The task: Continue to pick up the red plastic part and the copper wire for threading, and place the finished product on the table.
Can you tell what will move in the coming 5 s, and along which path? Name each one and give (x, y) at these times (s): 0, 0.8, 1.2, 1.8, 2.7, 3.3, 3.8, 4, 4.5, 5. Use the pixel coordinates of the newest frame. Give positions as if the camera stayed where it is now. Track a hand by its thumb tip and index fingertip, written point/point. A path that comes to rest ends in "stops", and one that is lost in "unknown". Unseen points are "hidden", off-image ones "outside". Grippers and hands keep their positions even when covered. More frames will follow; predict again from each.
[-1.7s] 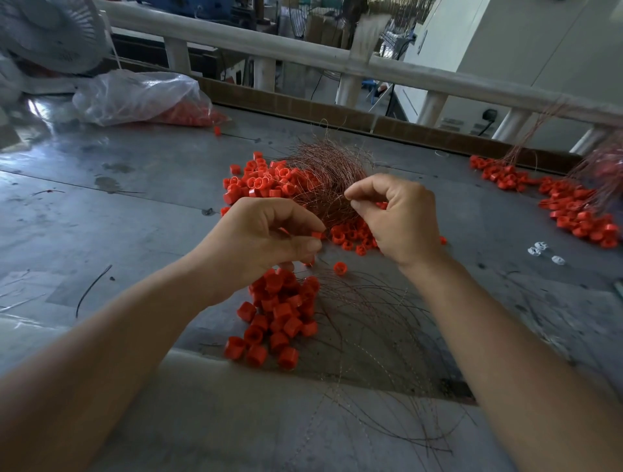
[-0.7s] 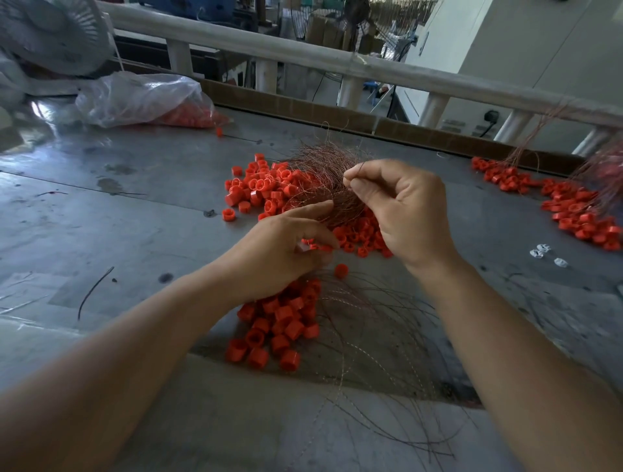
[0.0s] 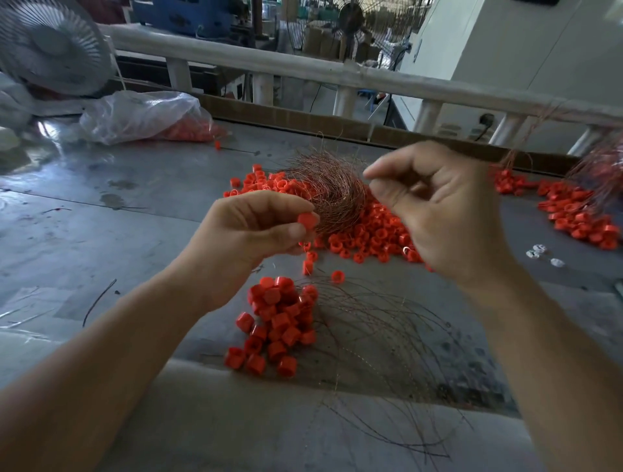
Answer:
red plastic cap: (307, 221) (306, 235) (309, 237) (314, 237) (321, 231) (320, 230) (318, 231) (319, 232) (317, 231) (320, 240)
thin copper wire: (364, 185) (335, 233) (327, 238) (332, 235) (338, 235) (334, 235) (336, 237) (337, 239) (333, 241) (352, 235)
left hand: (302, 240)/(317, 219) (322, 261)/(325, 228) (318, 261)/(322, 228) (315, 257)/(324, 228) (319, 246)/(334, 216) (306, 243)/(330, 211) (312, 243)/(328, 213) (307, 244)/(330, 213) (304, 248)/(330, 225) (308, 255)/(333, 235)
right hand: (363, 180)/(364, 164) (335, 232)/(335, 233) (329, 239)/(328, 240) (335, 235)/(336, 238) (340, 233)/(338, 242) (332, 237)/(335, 250) (337, 234)/(339, 248) (340, 237)/(339, 251) (330, 241)/(332, 251) (360, 224)/(366, 239)

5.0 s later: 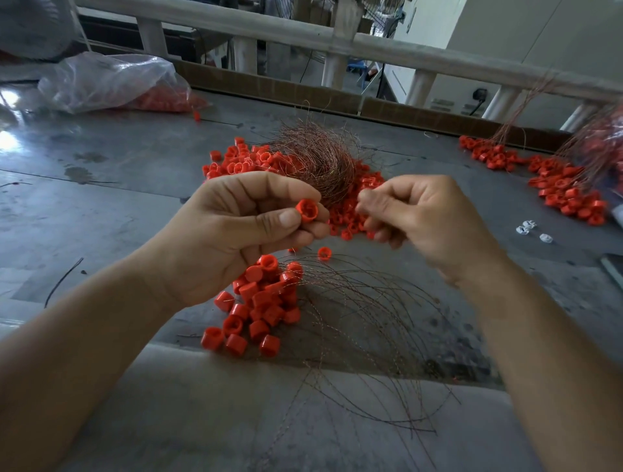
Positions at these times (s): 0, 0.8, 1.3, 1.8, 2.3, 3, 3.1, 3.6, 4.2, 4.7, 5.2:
red plastic cap: (307, 210) (310, 219) (309, 222) (306, 222) (304, 224) (310, 231) (311, 231) (316, 239) hidden hidden (280, 216)
thin copper wire: (343, 206) (352, 223) hidden hidden hidden hidden hidden hidden hidden hidden (307, 227)
small red plastic insert: hidden hidden (338, 218) (322, 220) (312, 224) (315, 231) (317, 230) (319, 238) hidden hidden (283, 217)
left hand: (294, 226)/(322, 204) (300, 232)/(324, 209) (300, 236)/(324, 214) (302, 237)/(326, 217) (301, 235)/(324, 211) (306, 241)/(332, 224) (308, 243)/(334, 223) (315, 246)/(329, 207) (328, 260)/(334, 190) (333, 245)/(331, 188) (281, 213)/(306, 168)
right hand: (351, 196)/(357, 212) (382, 215)/(387, 214) (341, 218)/(328, 212) (306, 238)/(312, 213) (299, 239)/(301, 213) (301, 238)/(307, 219) (301, 238)/(309, 218) (296, 248)/(290, 232) (301, 253)/(299, 251) (288, 248)/(295, 239) (310, 234)/(304, 226)

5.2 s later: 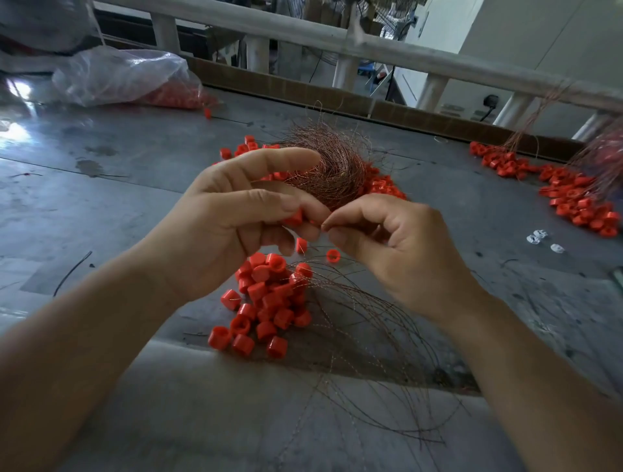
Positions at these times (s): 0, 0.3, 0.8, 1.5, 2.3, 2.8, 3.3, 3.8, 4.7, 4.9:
red plastic cap: (293, 216) (278, 206) (273, 302) (273, 302) hidden hidden hidden hidden hidden hidden
thin copper wire: (319, 228) (319, 235) (333, 286) hidden hidden hidden hidden hidden hidden hidden
small red plastic insert: (295, 217) (279, 207) hidden hidden hidden hidden hidden hidden hidden hidden
red plastic cap: hidden hidden (257, 207) (310, 227) (314, 233) (315, 235) (318, 227) (302, 192) (312, 206) (311, 202)
thin copper wire: hidden hidden hidden hidden hidden (344, 177) (322, 188) (327, 198) (334, 205) (331, 203)
left hand: (294, 213)/(321, 168) (272, 178)/(290, 172) (255, 207)/(261, 182) (321, 247)/(326, 220) (323, 252)/(330, 228) (322, 253)/(330, 228) (332, 262)/(348, 221) (301, 218)/(319, 186) (312, 233)/(329, 197) (312, 232)/(327, 198)
right hand: (321, 236)/(315, 227) (317, 242)/(315, 234) (313, 270)/(314, 273) (367, 210)/(371, 222) (329, 186)/(339, 191) (355, 167)/(357, 172) (323, 192)/(321, 187) (326, 209)/(324, 197) (332, 202)/(340, 202) (335, 202)/(330, 203)

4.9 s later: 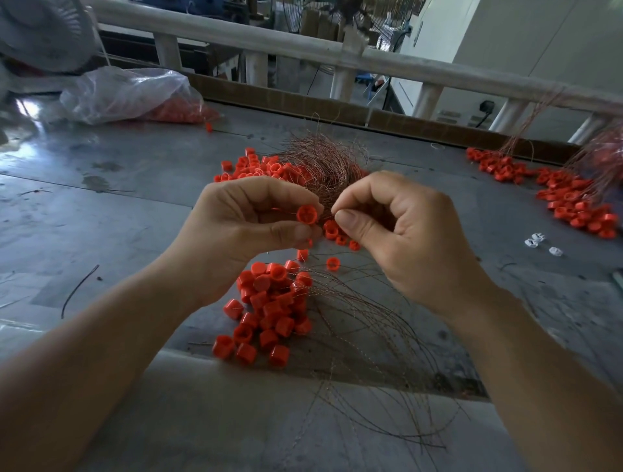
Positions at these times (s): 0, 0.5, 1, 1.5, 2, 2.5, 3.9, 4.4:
red plastic cap: (308, 214) (311, 212) (314, 212) (313, 211) (313, 221) (314, 227) stops
thin copper wire: (327, 214) (327, 219) (333, 217) (331, 219) (332, 227) (360, 234) hidden hidden
small red plastic insert: hidden hidden hidden hidden hidden hidden (343, 224) (323, 229)
left hand: (309, 244)/(323, 210) (308, 239)/(323, 202) (304, 229)/(321, 194) (301, 230)/(325, 203) (303, 236)/(329, 219) (303, 243)/(328, 223) (303, 246)/(331, 226) (308, 247)/(327, 226)
right hand: (331, 213)/(326, 214) (325, 218)/(324, 221) (331, 216)/(333, 220) (335, 219)/(326, 220) (314, 235)/(330, 224) (402, 226)/(408, 232) (343, 234)/(334, 212) (311, 248)/(315, 222)

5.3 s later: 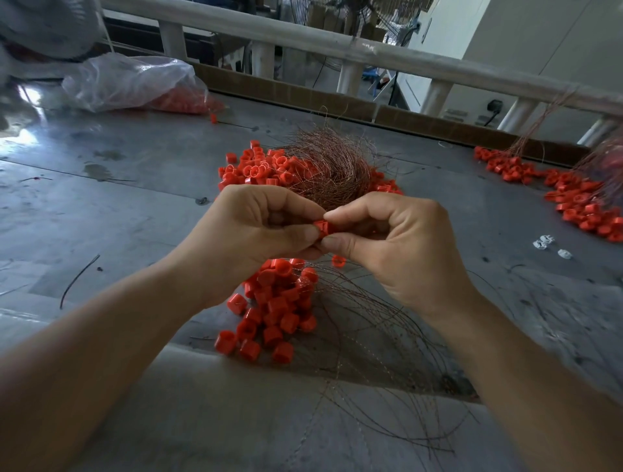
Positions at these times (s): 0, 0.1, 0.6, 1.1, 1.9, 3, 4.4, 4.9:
red plastic cap: (319, 229) (320, 229) (322, 234) (323, 239) (327, 243) (314, 220) (274, 280) hidden
thin copper wire: hidden hidden hidden hidden hidden (325, 229) (340, 275) hidden
red plastic cap: hidden hidden hidden hidden hidden hidden (247, 212) (336, 257)
left hand: (317, 243)/(332, 225) (317, 244)/(335, 228) (318, 249)/(338, 232) (317, 250)/(341, 211) (346, 257)/(350, 178) (307, 229)/(323, 168) (257, 213)/(265, 209) (332, 261)/(359, 244)
right hand: (314, 243)/(317, 218) (313, 245)/(316, 218) (313, 241)/(317, 226) (312, 252)/(298, 213) (309, 250)/(307, 247) (321, 228)/(314, 223) (331, 247)/(338, 254) (353, 220)/(351, 206)

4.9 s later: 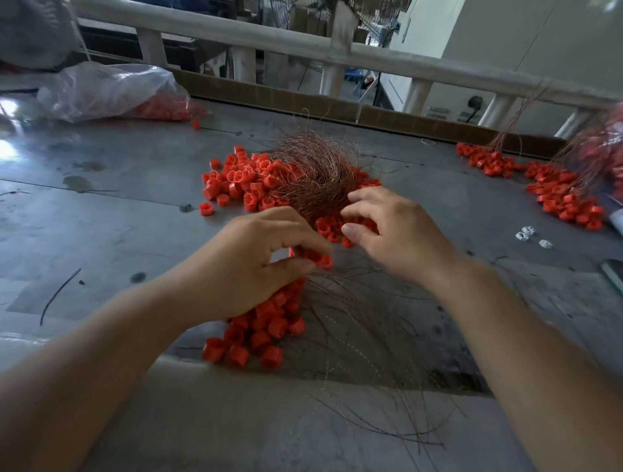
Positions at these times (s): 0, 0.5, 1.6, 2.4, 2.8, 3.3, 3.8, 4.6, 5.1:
red plastic cap: (322, 260) (322, 267) hidden (304, 221) (290, 213) (294, 220) (298, 215) (305, 214) (305, 219)
thin copper wire: hidden hidden (294, 236) (318, 214) (328, 206) (317, 215) (317, 219) (322, 222) (328, 220)
left hand: (319, 263)/(344, 246) (314, 272)/(339, 259) (323, 261)/(340, 252) (300, 226)/(313, 219) (294, 241)/(307, 198) (298, 247)/(307, 211) (302, 239)/(317, 200) (299, 236)/(322, 206) (294, 239)/(321, 215)
right hand: (340, 222)/(338, 208) (327, 227)/(333, 190) (295, 228)/(297, 210) (325, 209)/(321, 206) (339, 201)/(334, 201) (323, 211)/(321, 212) (317, 219)/(316, 227) (316, 222)/(318, 229) (324, 217)/(329, 224)

